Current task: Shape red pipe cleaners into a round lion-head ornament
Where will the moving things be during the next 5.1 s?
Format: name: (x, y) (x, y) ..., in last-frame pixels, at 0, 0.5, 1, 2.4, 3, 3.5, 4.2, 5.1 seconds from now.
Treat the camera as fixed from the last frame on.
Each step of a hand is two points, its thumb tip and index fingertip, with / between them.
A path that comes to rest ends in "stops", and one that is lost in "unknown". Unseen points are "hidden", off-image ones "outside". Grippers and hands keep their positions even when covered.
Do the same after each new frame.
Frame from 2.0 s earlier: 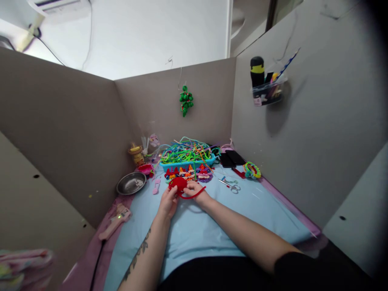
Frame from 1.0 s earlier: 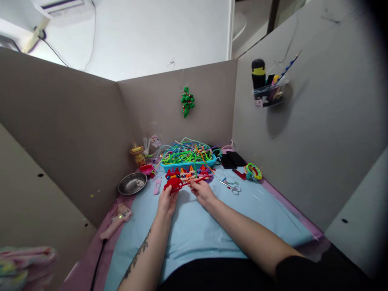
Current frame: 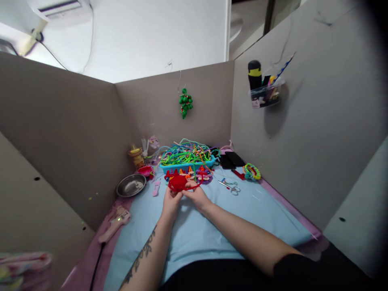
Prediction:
red pipe cleaner ornament: (178, 184) (179, 185) (180, 185) (181, 188) (182, 188) (185, 188) (185, 190) (184, 199)
left hand: (185, 191)/(179, 182) (186, 193)/(181, 184) (186, 193)/(180, 182) (180, 188)/(177, 183) (177, 187)/(177, 183) (178, 189)/(179, 186) (178, 191)/(178, 193) (179, 192)/(177, 197)
right hand: (183, 191)/(184, 190) (184, 191)/(184, 189) (185, 187)/(186, 187) (185, 187)/(185, 190) (188, 183)/(187, 187) (190, 183)/(191, 186) (189, 187)/(186, 181) (188, 200)/(184, 187)

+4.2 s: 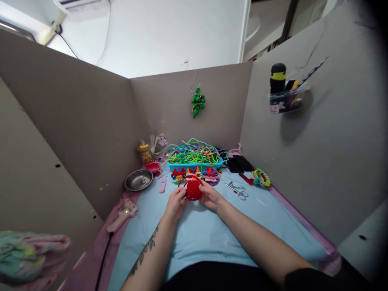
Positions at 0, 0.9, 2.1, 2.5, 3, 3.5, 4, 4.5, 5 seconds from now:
red pipe cleaner ornament: (193, 189) (192, 198) (189, 190) (190, 192) (191, 190) (199, 197) (192, 191) (192, 187) (188, 189)
left hand: (187, 189)/(186, 191) (187, 191)/(185, 195) (184, 188)/(183, 182) (186, 190)/(185, 183) (185, 187)/(183, 182) (200, 201)/(194, 183) (195, 195)/(186, 181) (191, 191)/(187, 186) (193, 192)/(191, 189)
right hand: (199, 186)/(195, 180) (196, 199)/(192, 186) (196, 185)/(195, 183) (197, 186)/(198, 185) (197, 183)/(199, 189) (196, 186)/(197, 190) (200, 181)/(199, 180) (194, 193)/(191, 186) (196, 189)/(194, 187)

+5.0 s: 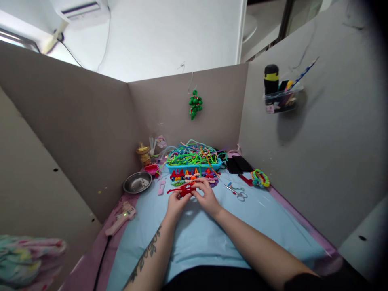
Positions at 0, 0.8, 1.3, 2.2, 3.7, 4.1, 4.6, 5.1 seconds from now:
red pipe cleaner ornament: (186, 191) (184, 191) (186, 193) (191, 196) stops
left hand: (191, 195)/(189, 191) (191, 194)/(190, 191) (192, 195)/(191, 193) (195, 200)/(193, 195) (191, 198)/(190, 186) (193, 200)/(193, 189) stops
right hand: (194, 191)/(191, 189) (193, 191)/(192, 190) (191, 189)/(192, 193) (193, 191)/(195, 195) (203, 183)/(201, 176) (204, 183)/(203, 184) (198, 187)/(200, 189) (194, 199)/(191, 191)

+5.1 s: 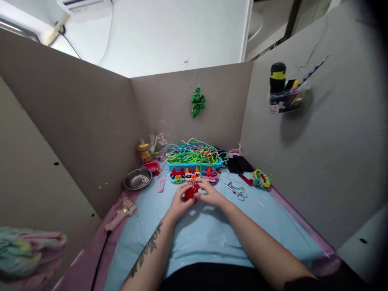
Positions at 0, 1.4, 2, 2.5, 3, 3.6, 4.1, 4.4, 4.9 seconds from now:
left hand: (193, 199)/(194, 187) (193, 195)/(190, 184) (187, 191)/(184, 181) (193, 195)/(191, 185) (193, 200)/(193, 183) (188, 195)/(190, 186) (185, 189)/(186, 182) stops
right hand: (194, 197)/(192, 189) (194, 193)/(191, 182) (192, 210)/(194, 212) (196, 189)/(194, 186) (198, 186)/(199, 188) (197, 188)/(198, 190) (196, 191)/(197, 193) stops

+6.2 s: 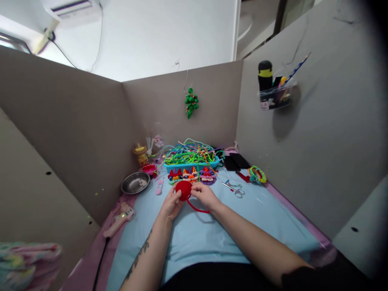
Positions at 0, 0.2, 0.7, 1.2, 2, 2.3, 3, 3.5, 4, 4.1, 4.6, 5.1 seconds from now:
left hand: (182, 191)/(180, 181) (182, 191)/(181, 182) (177, 188)/(173, 183) (178, 189)/(176, 182) (180, 188)/(179, 183) (181, 189)/(178, 183) (181, 188)/(180, 183) (185, 191)/(173, 181) (189, 194)/(177, 180) (189, 194)/(178, 181) (189, 193)/(179, 184) (187, 192)/(178, 182)

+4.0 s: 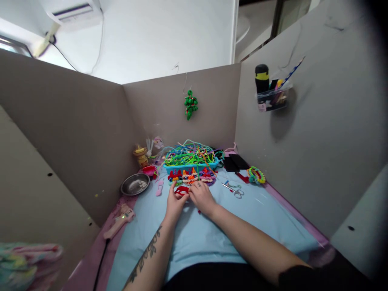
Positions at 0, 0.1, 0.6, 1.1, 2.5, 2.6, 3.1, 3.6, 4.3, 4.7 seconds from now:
red pipe cleaner ornament: (182, 191) (182, 191) (182, 192) (182, 188) (185, 187) (184, 186) (186, 184) (186, 191) (189, 197) (187, 194)
left hand: (189, 195)/(176, 181) (189, 195)/(178, 182) (188, 194)/(179, 185) (187, 193)/(178, 183) (185, 192)/(178, 182) (184, 191)/(177, 182) (186, 193)/(177, 179) (192, 198)/(186, 182) (194, 202)/(193, 189) (191, 198)/(187, 194)

